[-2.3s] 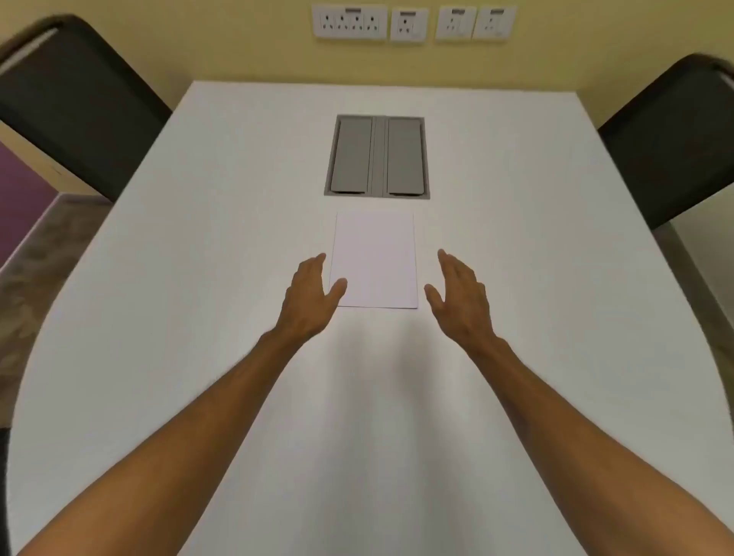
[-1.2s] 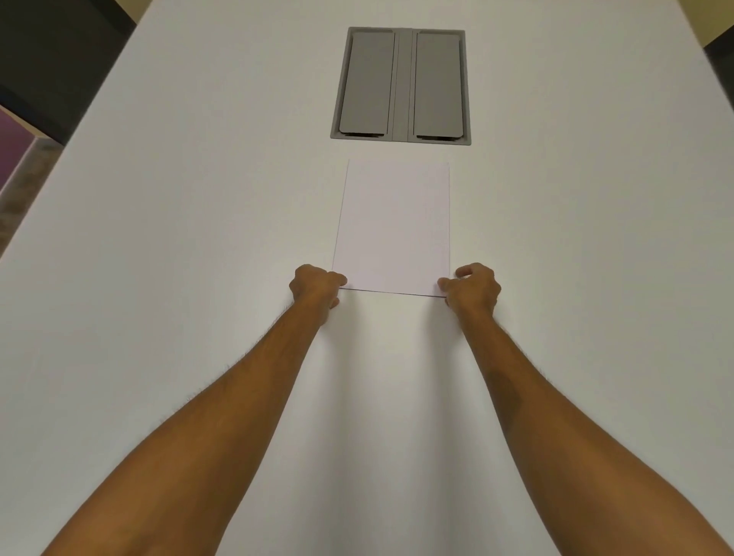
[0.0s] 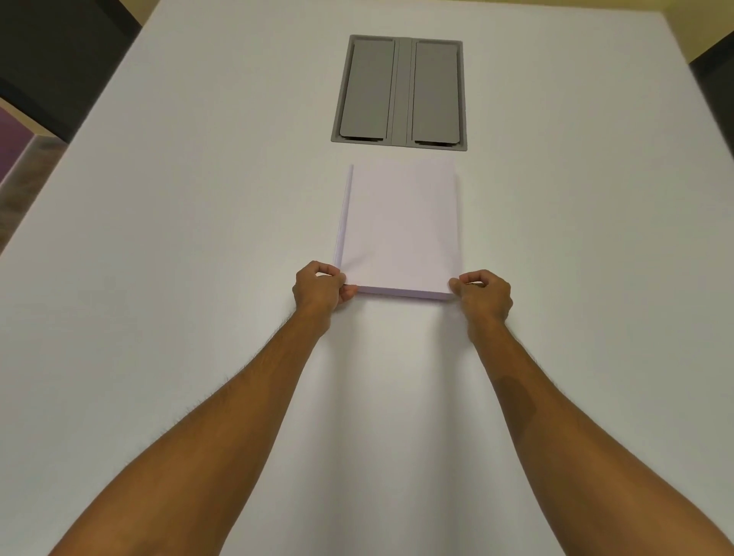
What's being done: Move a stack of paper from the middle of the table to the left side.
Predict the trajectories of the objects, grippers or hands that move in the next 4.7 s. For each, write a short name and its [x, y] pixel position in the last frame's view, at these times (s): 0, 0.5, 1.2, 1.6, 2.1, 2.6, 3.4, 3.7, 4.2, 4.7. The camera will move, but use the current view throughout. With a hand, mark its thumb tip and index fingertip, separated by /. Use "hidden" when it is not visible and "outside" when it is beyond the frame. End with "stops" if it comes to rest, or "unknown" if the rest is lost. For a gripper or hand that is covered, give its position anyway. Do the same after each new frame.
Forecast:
white paper sheets: [401, 225] [377, 236] [229, 391] outside [51, 537] [78, 485] [111, 467] [112, 467] [124, 465] [112, 449]
left hand: [338, 282]/[336, 276] [276, 301]/[272, 297] [136, 505]/[113, 484] outside outside outside [8, 509]/outside outside outside/[5, 513] [45, 551]/[8, 507]
right hand: [452, 283]/[459, 282] [408, 347]/[417, 323] [281, 548]/[299, 491] [254, 538]/[271, 499] [192, 499]/[200, 496] [190, 475]/[188, 475] [215, 464]/[227, 449] [215, 459]/[235, 428] [207, 483]/[202, 446] [204, 484]/[204, 439]

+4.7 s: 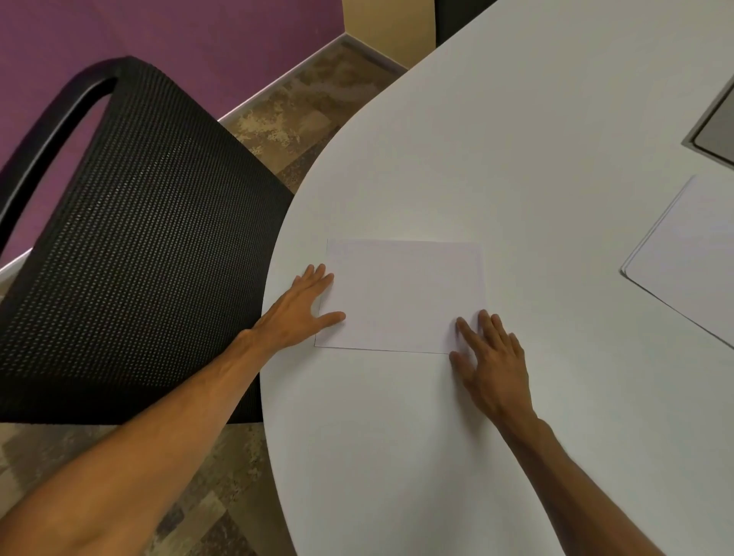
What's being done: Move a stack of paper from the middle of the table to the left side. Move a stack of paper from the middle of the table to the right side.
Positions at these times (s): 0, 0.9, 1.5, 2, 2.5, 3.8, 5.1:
white paper sheets: [692, 257] [692, 257] [692, 257] [692, 261] [695, 261] [713, 265] outside
left hand: [341, 313]/[326, 271] [568, 317]/[557, 293] [662, 275]/[633, 260] [650, 266]/[634, 255] [647, 272]/[641, 259] [647, 276]/[646, 267] [721, 348]/[720, 341]
right hand: [458, 348]/[467, 318] [652, 379]/[683, 344] outside outside outside outside outside

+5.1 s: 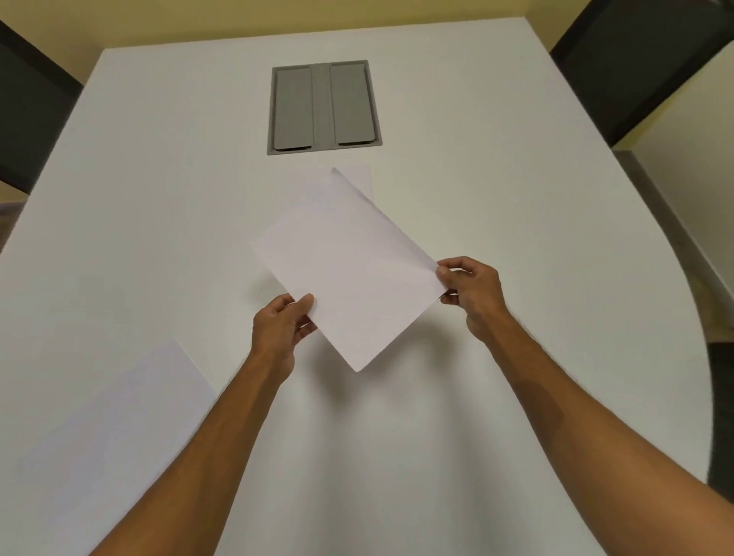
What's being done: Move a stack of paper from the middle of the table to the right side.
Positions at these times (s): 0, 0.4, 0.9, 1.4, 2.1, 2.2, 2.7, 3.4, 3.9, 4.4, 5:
white paper sheets: [347, 268] [396, 310] [480, 348] [546, 373] [543, 375] [542, 375] [540, 376] [537, 373] [527, 362] stops
left hand: [310, 299]/[310, 293] [362, 345]/[353, 337] [409, 352]/[400, 338] [455, 366]/[453, 360] [464, 371]/[462, 368] [463, 370]/[461, 367] [482, 384]/[472, 343] [480, 382]/[472, 335] [475, 382]/[454, 333] [399, 441]/[359, 379] outside
right hand: [440, 272]/[437, 271] [504, 310]/[500, 305] [572, 379]/[572, 372] [641, 403]/[641, 398] [645, 405]/[647, 395] [640, 403]/[647, 393] [615, 412]/[636, 378] [611, 413]/[626, 380] [586, 392]/[599, 351] [507, 395]/[505, 345] [219, 553]/[204, 457]

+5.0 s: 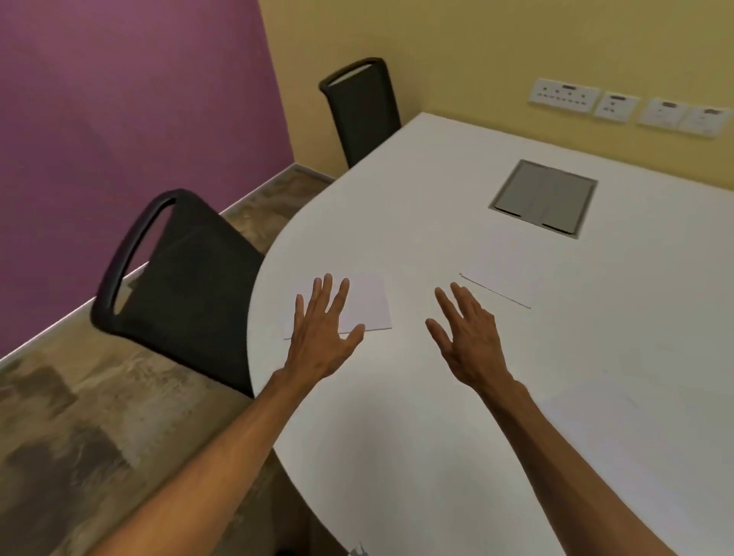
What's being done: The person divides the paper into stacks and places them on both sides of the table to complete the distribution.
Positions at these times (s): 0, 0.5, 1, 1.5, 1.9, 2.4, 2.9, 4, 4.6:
left hand: [362, 322]/[342, 277] [168, 319]/[137, 271] outside outside outside [78, 135]/[79, 109] [165, 113]/[178, 95] [312, 93]/[329, 76] [365, 126]/[386, 118]
right hand: [433, 321]/[441, 290] [225, 306]/[244, 266] [15, 283]/[28, 240] [8, 209]/[24, 179] [36, 166]/[56, 142] [104, 130]/[125, 116] [187, 115]/[207, 104] [318, 108]/[337, 107] [367, 145]/[385, 151]

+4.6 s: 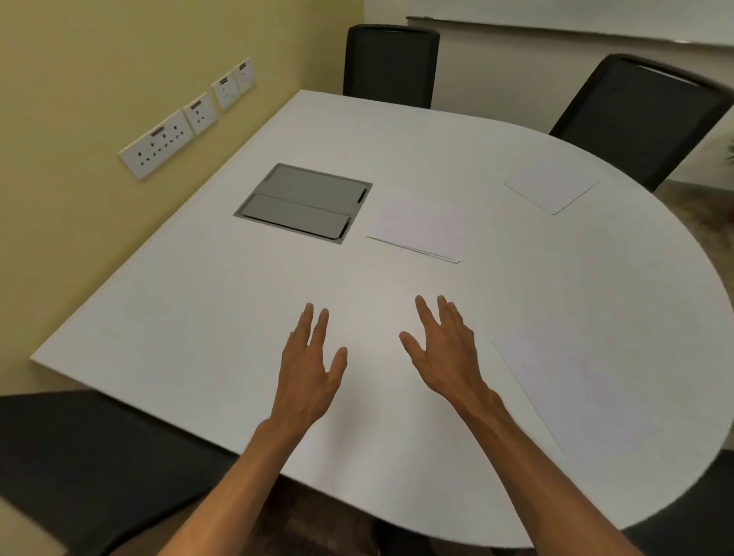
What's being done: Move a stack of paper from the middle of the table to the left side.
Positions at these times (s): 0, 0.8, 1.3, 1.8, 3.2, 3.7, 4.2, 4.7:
white paper sheets: [419, 226] [419, 226] [419, 226] [423, 222] [428, 219] [435, 212] [428, 203] [398, 216]
left hand: [343, 348]/[323, 309] [380, 245]/[362, 232] [374, 222]/[360, 224] [378, 232]/[373, 227] [373, 233]/[373, 231] [370, 215]/[369, 226] [394, 222]/[393, 229] [381, 240]/[380, 230]
right hand: [406, 331]/[424, 296] [454, 253]/[464, 251] [465, 245]/[471, 243] [460, 247]/[465, 250] [469, 244]/[472, 243] [474, 241]/[478, 239] [443, 249]/[449, 244] [399, 272]/[411, 255]

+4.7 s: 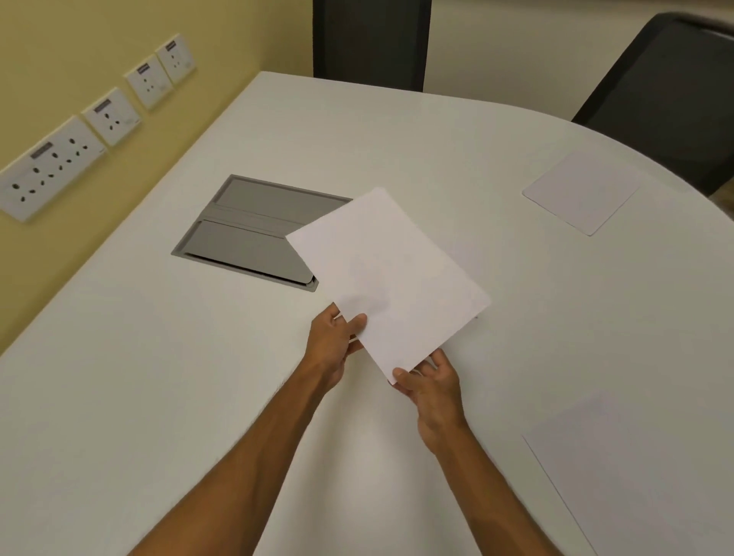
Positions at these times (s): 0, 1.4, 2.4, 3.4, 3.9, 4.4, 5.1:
white paper sheets: [388, 281] [198, 383] [178, 412] [173, 414] stops
left hand: [364, 317]/[363, 301] [85, 445]/[108, 450] [137, 481]/[126, 491] [150, 494]/[104, 481] [149, 493]/[101, 480] [128, 484]/[89, 466] [230, 464]/[200, 395]
right hand: [393, 372]/[409, 340] [222, 407]/[229, 394] [226, 409]/[231, 369] [217, 411]/[222, 369] [215, 410]/[220, 369] [210, 409]/[212, 366] [292, 435]/[308, 375]

